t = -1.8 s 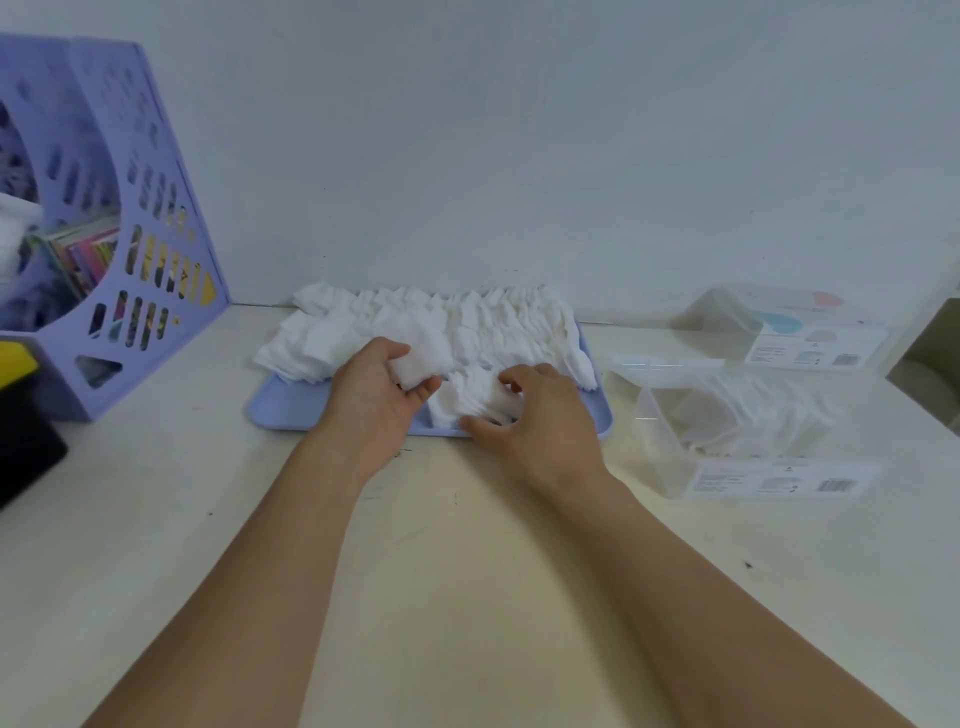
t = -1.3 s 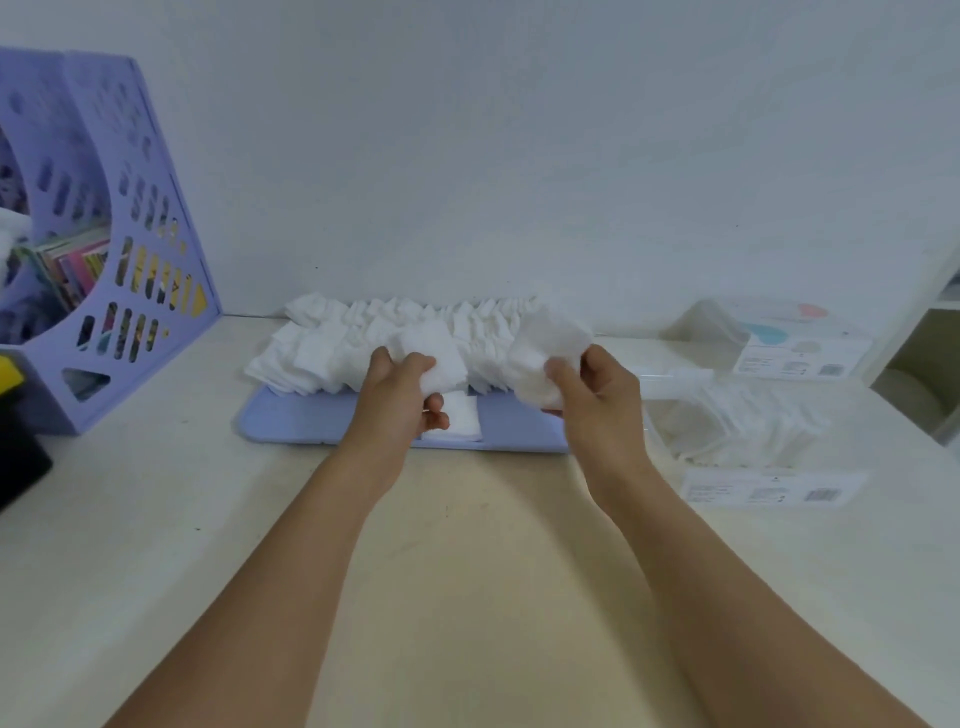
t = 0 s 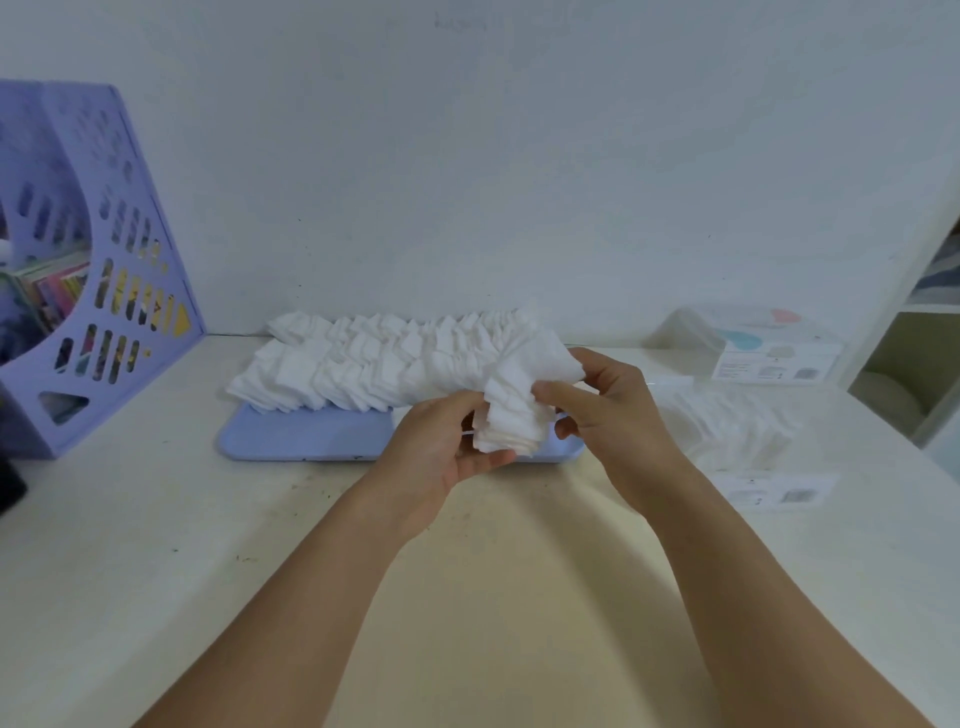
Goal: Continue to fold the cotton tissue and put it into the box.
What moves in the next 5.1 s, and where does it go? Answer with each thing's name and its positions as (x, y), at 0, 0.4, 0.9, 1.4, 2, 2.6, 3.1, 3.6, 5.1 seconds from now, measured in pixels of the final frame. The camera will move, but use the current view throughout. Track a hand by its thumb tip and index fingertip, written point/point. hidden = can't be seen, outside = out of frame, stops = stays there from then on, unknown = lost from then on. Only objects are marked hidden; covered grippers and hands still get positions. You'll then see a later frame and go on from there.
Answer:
bunch of white cotton tissues: (521, 393) (518, 385) (528, 387) (524, 391) (520, 386) (521, 388) (519, 394) (521, 403) (485, 427)
right hand: (538, 390)/(531, 374) (544, 378)/(536, 361) (550, 392)/(533, 382) (544, 392)/(528, 378) (547, 371)/(547, 350) (539, 383)/(535, 372) (542, 375)/(547, 361) (539, 391)/(548, 355) (457, 398)/(504, 332)

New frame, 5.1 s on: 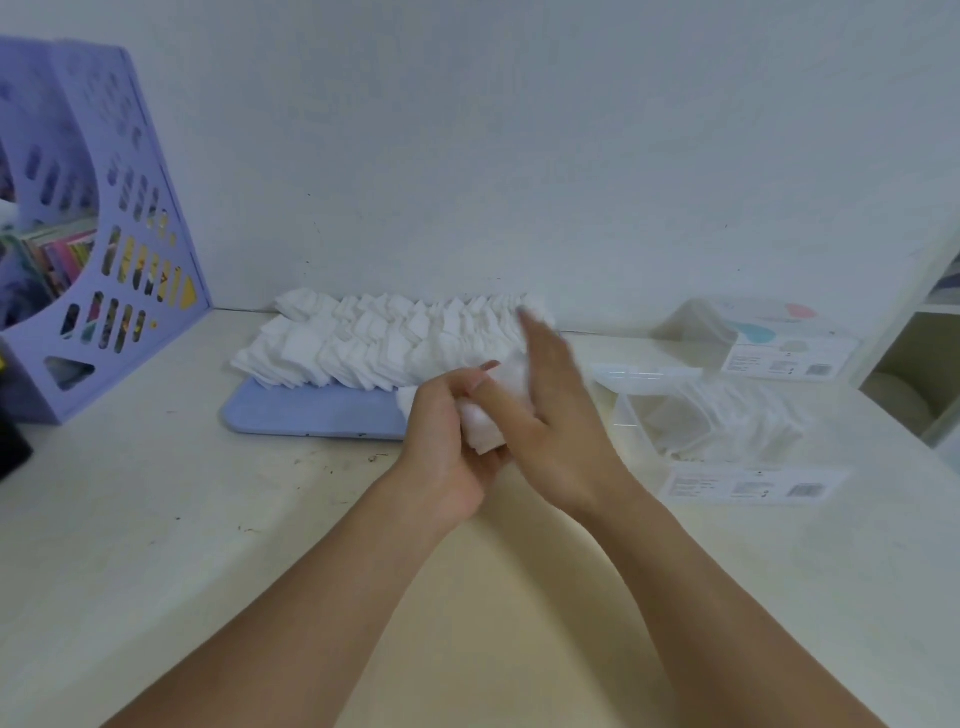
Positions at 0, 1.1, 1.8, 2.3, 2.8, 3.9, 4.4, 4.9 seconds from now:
bunch of white cotton tissues: (492, 408) (515, 390) (527, 393) (539, 393) (538, 394) (517, 406) (507, 397) (492, 382)
left hand: (496, 396)/(515, 389) (493, 372)/(526, 365) (504, 385)/(515, 365) (485, 376)/(523, 376) (487, 383)/(520, 382) (520, 377)/(549, 379) (539, 394)/(516, 351) (544, 410)/(484, 330)
right hand: (465, 376)/(515, 313) (483, 439)/(499, 340) (485, 432)/(500, 367) (503, 416)/(520, 365) (504, 415)/(517, 358) (480, 457)/(497, 335) (493, 449)/(490, 335) (505, 384)/(487, 338)

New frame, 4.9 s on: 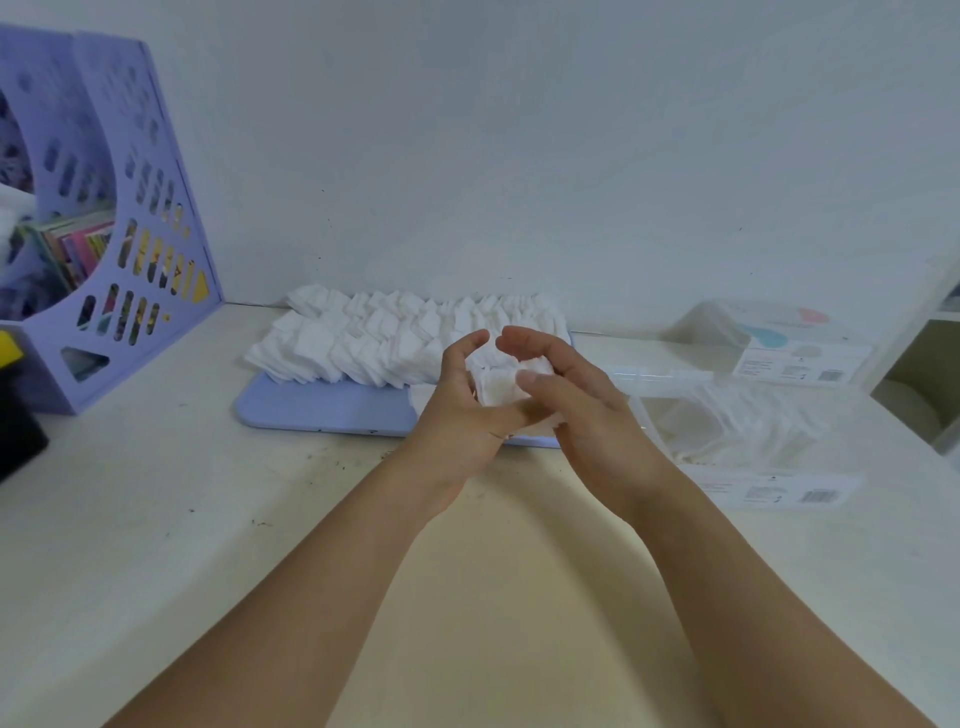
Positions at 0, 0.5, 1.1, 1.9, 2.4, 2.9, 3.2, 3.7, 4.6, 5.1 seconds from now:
bunch of white cotton tissues: (507, 381) (512, 380) (517, 389) (524, 396) (535, 396) (543, 402) (569, 377) (722, 375) hidden hidden
left hand: (560, 410)/(498, 330) (556, 426)/(506, 338) (530, 379)/(520, 351) (524, 360)/(538, 366) (492, 364)/(551, 358) (557, 414)/(591, 393) (593, 423)/(578, 374) (665, 413)/(636, 351) (688, 471)/(669, 456) (595, 367)/(590, 355)
right hand: (521, 384)/(502, 337) (525, 392)/(507, 346) (538, 390)/(518, 341) (493, 430)/(505, 347) (500, 396)/(515, 338) (578, 335)/(545, 315) (532, 395)/(542, 360) (705, 351)/(703, 358) (640, 437)/(671, 363) (624, 344)/(648, 294)

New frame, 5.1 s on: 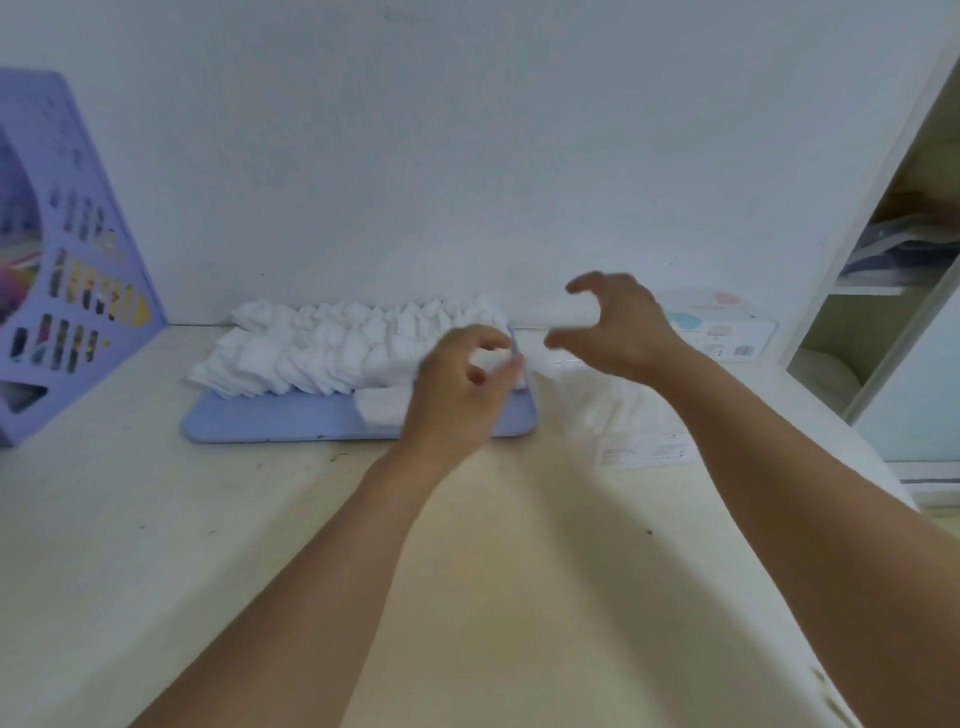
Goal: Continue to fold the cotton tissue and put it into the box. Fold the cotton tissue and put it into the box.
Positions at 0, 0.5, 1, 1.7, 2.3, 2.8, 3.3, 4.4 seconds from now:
small stack of white cotton tissues: (384, 407) (388, 398) (431, 386) (459, 414) (451, 411) (459, 399) (445, 411) (574, 367)
left hand: (515, 358)/(510, 349) (384, 411)/(374, 404) (432, 364)/(432, 360) (464, 390)/(485, 395) (461, 371)/(495, 398) (457, 374)/(489, 384) (449, 405)/(474, 381) (606, 446)/(594, 426)
right hand: (543, 337)/(565, 289) (396, 413)/(412, 418) (423, 397)/(422, 344) (421, 460)/(423, 366) (422, 446)/(424, 387) (411, 423)/(442, 324) (430, 375)/(467, 323) (577, 346)/(581, 362)

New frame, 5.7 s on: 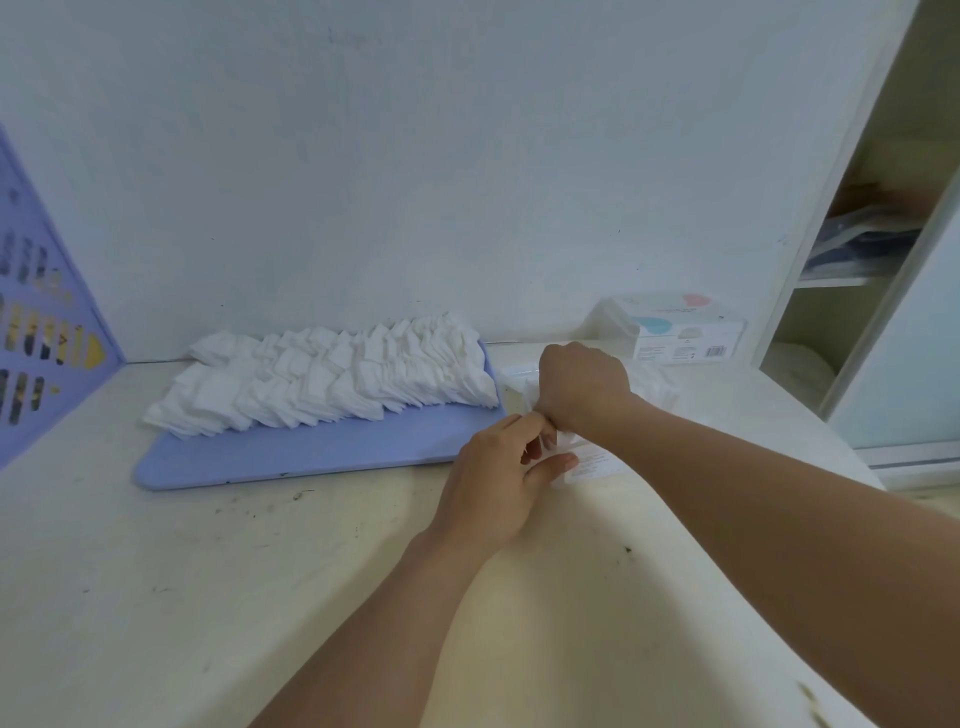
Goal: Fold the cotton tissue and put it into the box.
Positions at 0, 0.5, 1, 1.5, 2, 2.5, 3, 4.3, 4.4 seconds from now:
bunch of white cotton tissues: (462, 378) (462, 378) (462, 378) (431, 386) (446, 373) (430, 430) (459, 398) (452, 421) (450, 421)
left hand: (574, 455)/(555, 448) (564, 453)/(550, 443) (524, 442)/(504, 398) (438, 484)/(416, 488) (384, 371)/(387, 386) (424, 412)/(439, 404) (452, 436)/(441, 401) (412, 422)/(419, 395) (406, 422)/(413, 395)
right hand: (559, 401)/(558, 392) (526, 412)/(525, 363) (500, 376)/(512, 359) (444, 403)/(451, 381) (456, 386)/(449, 384) (407, 432)/(416, 442) (476, 344)/(470, 373) (459, 415)/(451, 391) (458, 418)/(451, 391)

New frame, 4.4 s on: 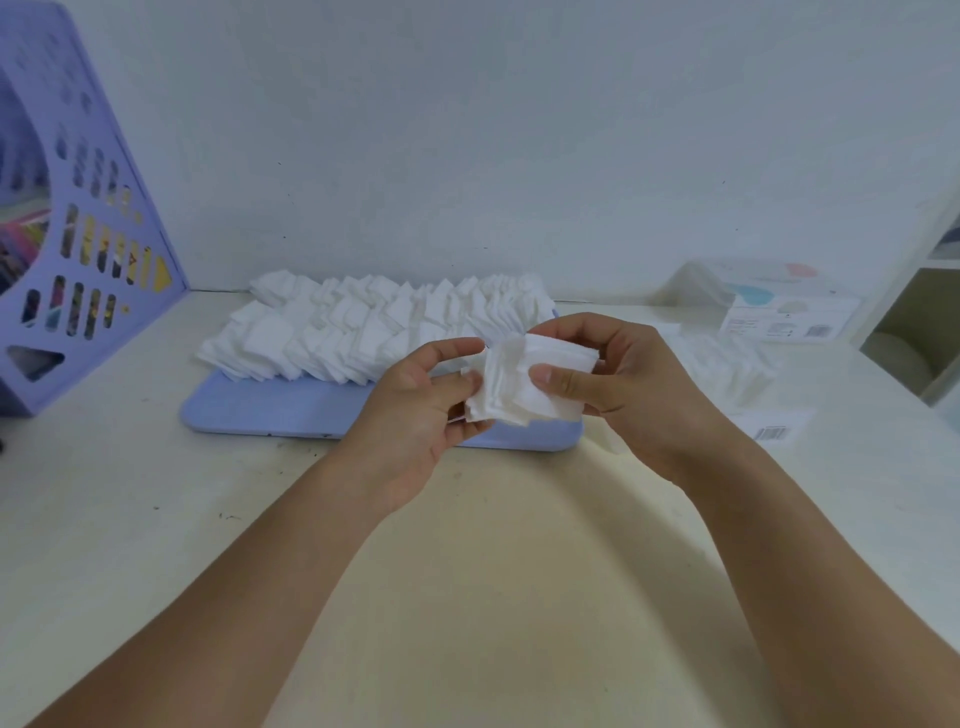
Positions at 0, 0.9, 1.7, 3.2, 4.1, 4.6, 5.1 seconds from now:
bunch of white cotton tissues: (528, 378) (532, 368) (522, 361) (494, 364) (736, 380) (741, 367) hidden
left hand: (479, 375)/(487, 347) (506, 389)/(505, 340) (493, 368)/(508, 332) (495, 348)/(504, 355) (705, 417)/(643, 330) (687, 417)/(643, 345) (639, 362)/(601, 274)
right hand: (540, 375)/(533, 345) (548, 357)/(536, 340) (559, 339)/(526, 332) (512, 334)/(484, 298) (729, 372)/(778, 379) (745, 399)/(798, 338) (730, 326)/(786, 273)

